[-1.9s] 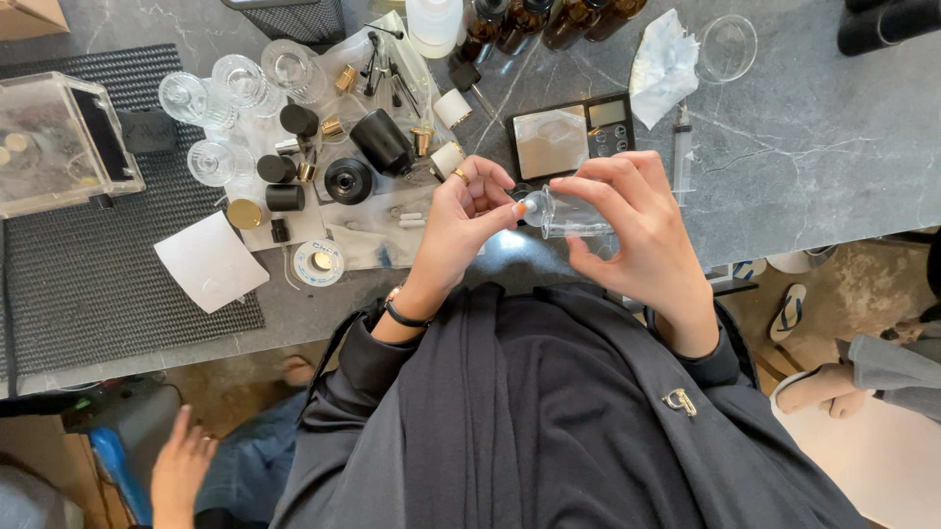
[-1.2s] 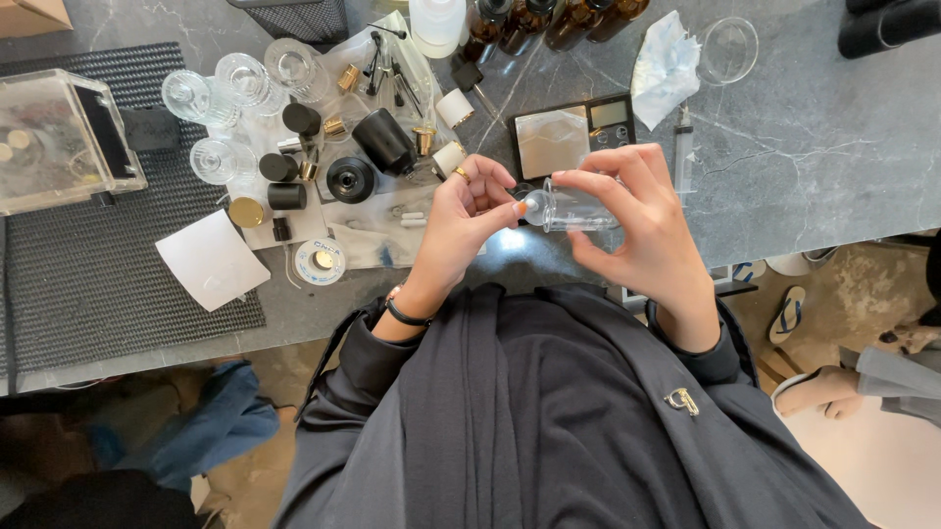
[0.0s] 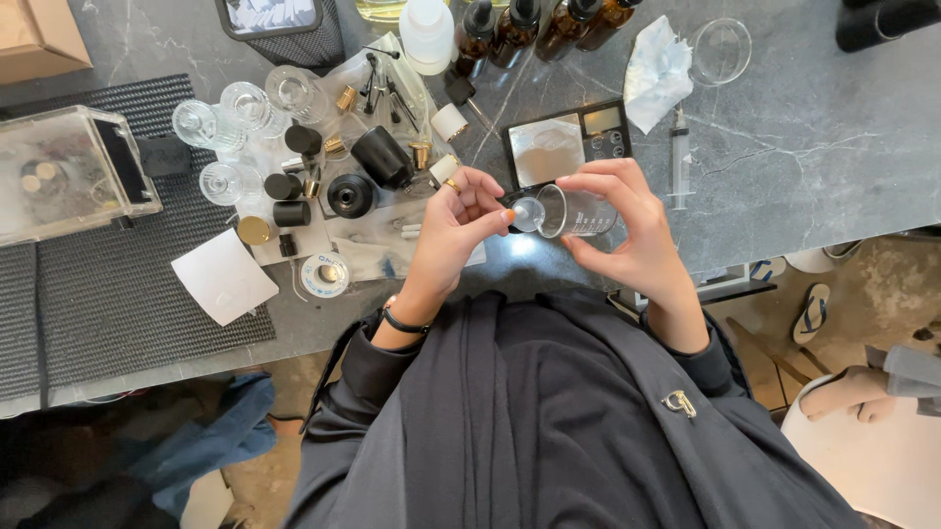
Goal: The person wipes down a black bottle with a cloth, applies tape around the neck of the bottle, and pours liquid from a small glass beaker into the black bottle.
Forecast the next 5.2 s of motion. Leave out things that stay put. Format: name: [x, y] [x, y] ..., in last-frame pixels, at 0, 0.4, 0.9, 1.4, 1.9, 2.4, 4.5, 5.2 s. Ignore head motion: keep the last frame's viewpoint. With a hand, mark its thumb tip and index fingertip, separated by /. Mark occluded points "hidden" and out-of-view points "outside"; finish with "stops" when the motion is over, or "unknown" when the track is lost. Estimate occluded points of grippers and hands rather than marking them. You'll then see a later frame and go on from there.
small glass beaker: [575, 212] [573, 211] [578, 209] [577, 198] [574, 224] [575, 220] [569, 170] [551, 136]
small clear plastic funnel: [526, 215] [526, 215] [528, 216] [523, 216] [570, 226] [573, 222] [568, 176] [547, 142]
white magnetic stir bar: hidden hidden hidden hidden hidden [573, 221] [564, 180] [544, 149]
left hand: [513, 213]/[498, 192] [513, 214]/[499, 195] [515, 216]/[500, 195] [510, 216]/[495, 197] [560, 229]/[545, 207] [497, 207]/[500, 199] unknown
right hand: [562, 233]/[562, 185] [562, 234]/[567, 184] [565, 234]/[574, 182] [568, 225]/[581, 170] [557, 246]/[570, 196] [565, 242]/[584, 192] [554, 194]/[583, 141] [542, 164]/[560, 104]

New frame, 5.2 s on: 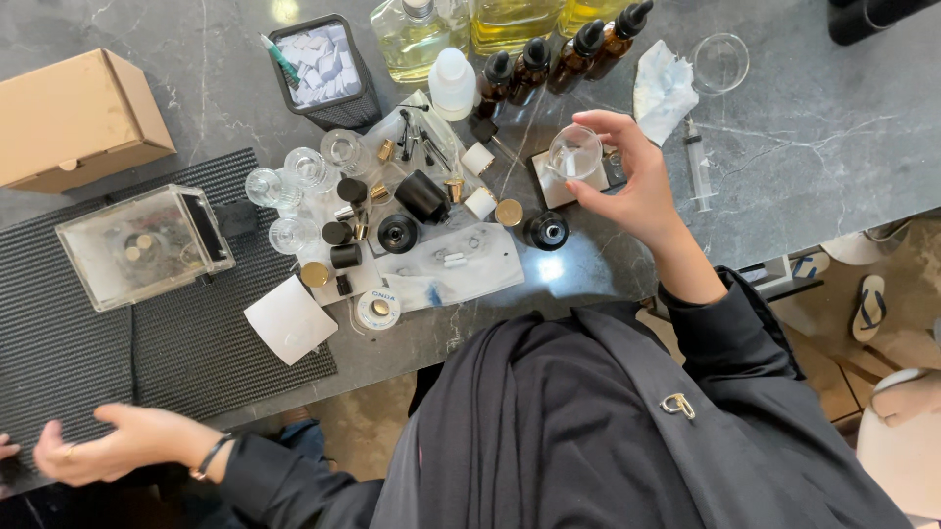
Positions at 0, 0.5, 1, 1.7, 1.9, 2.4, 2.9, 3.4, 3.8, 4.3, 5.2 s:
small glass beaker: [575, 153] [514, 229] [480, 268] [343, 309] [295, 326] [235, 331] [210, 313] [198, 302] [242, 272] stops
small clear plastic funnel: [572, 159] [511, 231] [482, 267] [424, 264] [431, 269] [386, 298] [359, 273] [412, 285] [422, 290] [517, 267] [518, 137]
white magnetic stir bar: [569, 166] [510, 227] [468, 239] [415, 255] [426, 255] [449, 257] stops
left hand: [98, 414]/[59, 422] [525, 273]/[476, 211] [475, 277]/[470, 238] [373, 320]/[324, 293] [330, 336]/[275, 310] [283, 335]/[217, 317] [251, 309]/[188, 295] [248, 294]/[178, 288] [284, 274]/[222, 262] [295, 275]/[221, 268] [505, 265]/[507, 255]
right hand: [569, 179]/[579, 124] [508, 245]/[507, 201] [502, 263]/[496, 255] [422, 254]/[425, 254] [432, 257]/[433, 260] [399, 307]/[400, 302] [382, 283]/[376, 275] [429, 295]/[420, 293] [446, 296]/[435, 294] [530, 279]/[519, 275] [544, 136]/[534, 137]

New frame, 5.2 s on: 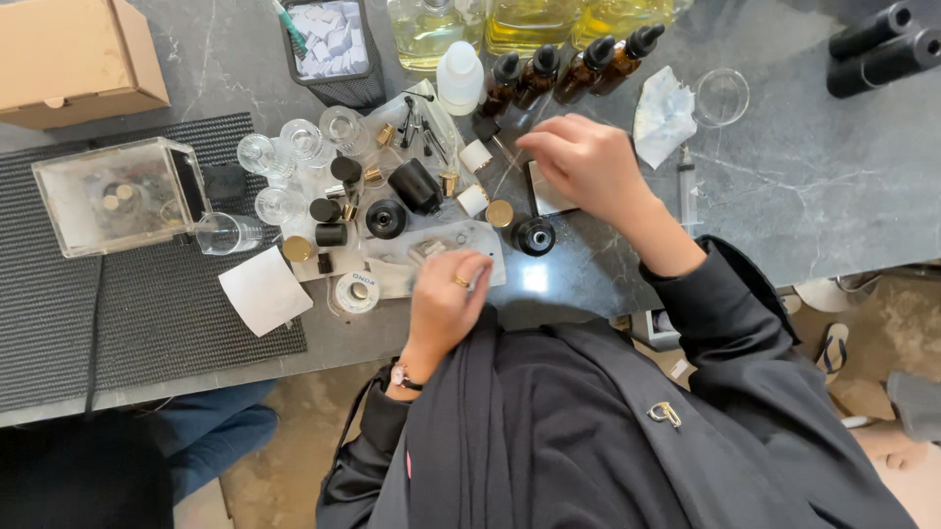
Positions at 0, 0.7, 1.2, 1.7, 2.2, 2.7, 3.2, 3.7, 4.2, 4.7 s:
small clear plastic funnel: [513, 144] [386, 152] hidden hidden hidden hidden hidden hidden hidden hidden
black spray pump with dip tube: [325, 263] [325, 263] [325, 263] [325, 263] [325, 263] [325, 263] [325, 263] [325, 263] [325, 263] [304, 284]
silver and black spray pump: [335, 191] [335, 191] [329, 197] [322, 203] [315, 210] [270, 234] [333, 220] [337, 209] [340, 198] [340, 198]
left hand: [485, 268]/[488, 259] [303, 264]/[302, 250] [334, 212]/[328, 199] [328, 208]/[323, 218] [332, 208]/[317, 205] [288, 233]/[280, 226] [343, 222]/[332, 222] [331, 224]/[316, 219] [332, 288]/[318, 297] [301, 303]/[301, 310]
right hand: [539, 147]/[529, 147] [417, 152]/[414, 155] [506, 158]/[495, 162] [696, 184]/[681, 180] [670, 188]/[657, 184] [658, 183]/[648, 180] [646, 185]/[636, 183] [645, 187]/[636, 185] [633, 187]/[624, 187] [635, 187]/[624, 187]

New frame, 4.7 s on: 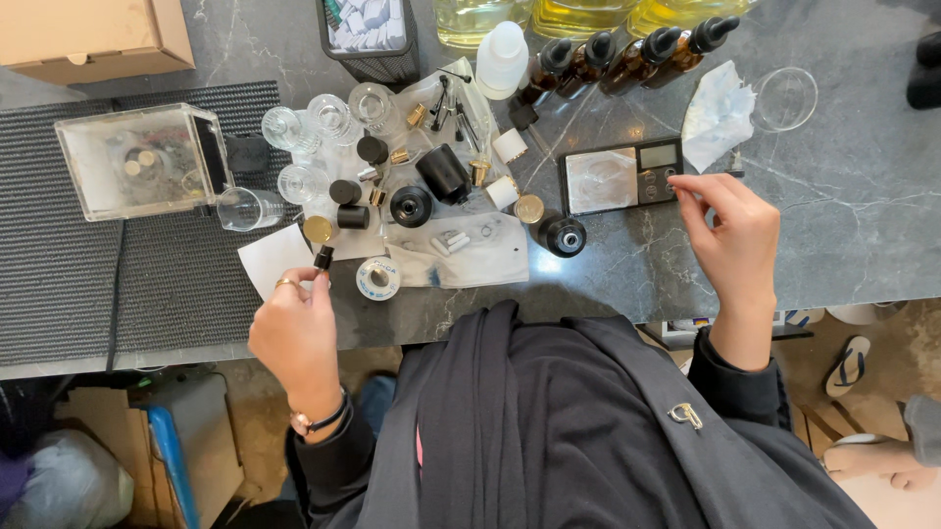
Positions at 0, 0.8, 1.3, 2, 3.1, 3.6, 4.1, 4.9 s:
black spray pump with dip tube: [324, 259] [541, 287] [605, 271] [630, 234] [564, 238] hidden hidden hidden
left hand: [320, 277]/[320, 284] [531, 296]/[537, 287] [536, 289]/[527, 258] [574, 261]/[564, 208] [566, 257]/[562, 212] stops
right hand: [684, 185]/[671, 185] [556, 298]/[548, 293] [599, 277]/[598, 263] [622, 230]/[619, 221] [558, 253]/[572, 219] [564, 243]/[559, 231] [563, 239]/[576, 239] [568, 243]/[577, 245]

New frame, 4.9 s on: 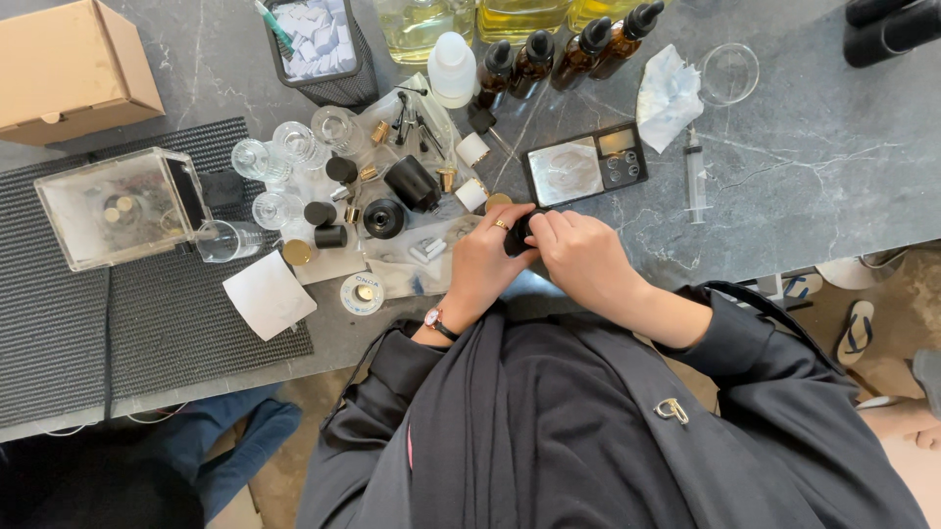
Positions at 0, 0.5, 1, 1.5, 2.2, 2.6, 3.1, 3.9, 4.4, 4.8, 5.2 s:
black bottle: [520, 235] [535, 251] [540, 308] [535, 268] [536, 288] [534, 273] [534, 262] [539, 285] [529, 271] [529, 274] [532, 286]
black spray pump with dip tube: hidden [552, 243] hidden hidden hidden hidden hidden hidden [540, 244] [533, 238] [541, 238]
crumpled white cloth: [668, 97] [668, 97] [668, 97] [668, 97] [668, 97] [668, 97] [668, 97] [668, 97] [663, 89] [650, 108] [537, 250]
left hand: [541, 249]/[534, 207] [565, 275]/[551, 215] [545, 340]/[549, 311] [569, 289]/[550, 242] [563, 317]/[551, 285] [558, 296]/[542, 253] [552, 274]/[533, 238] [565, 314]/[549, 272] [553, 289]/[544, 261] [541, 286]/[552, 266] [539, 283]/[556, 240]
right hand: [539, 238]/[548, 239] [548, 246]/[556, 238] [540, 310]/[568, 292] [544, 240]/[577, 259] [541, 264]/[571, 273] [541, 243]/[575, 263] [540, 229]/[573, 255] [546, 251]/[576, 276] [663, 114]/[660, 79] [654, 119]/[656, 117] [546, 261]/[515, 256]

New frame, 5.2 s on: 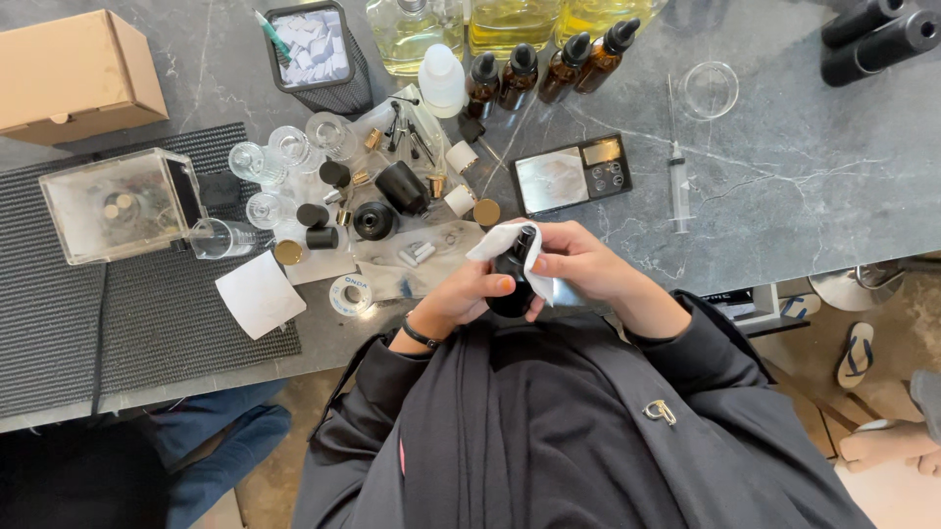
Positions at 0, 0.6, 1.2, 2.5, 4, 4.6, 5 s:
black bottle: [510, 285] [510, 265] [502, 260] [584, 226] [616, 241] [603, 246] [599, 242]
black spray pump with dip tube: [523, 241] [518, 228] [495, 224] [615, 192] [633, 236] [627, 233] [615, 220]
crumpled white cloth: [515, 250] [509, 239] [537, 225] [664, 133] stops
left hand: [520, 285]/[538, 244] [491, 274]/[492, 205] [472, 255]/[476, 186] [494, 215]/[520, 214] [379, 215]/[385, 211] [267, 262]/[271, 254] [320, 256]/[324, 232]
right hand: [523, 260]/[494, 255] [513, 262]/[502, 217] [547, 231]/[534, 225] [587, 246]/[578, 195] [640, 223]/[605, 225] [645, 245]/[595, 223] [578, 265]/[598, 214]

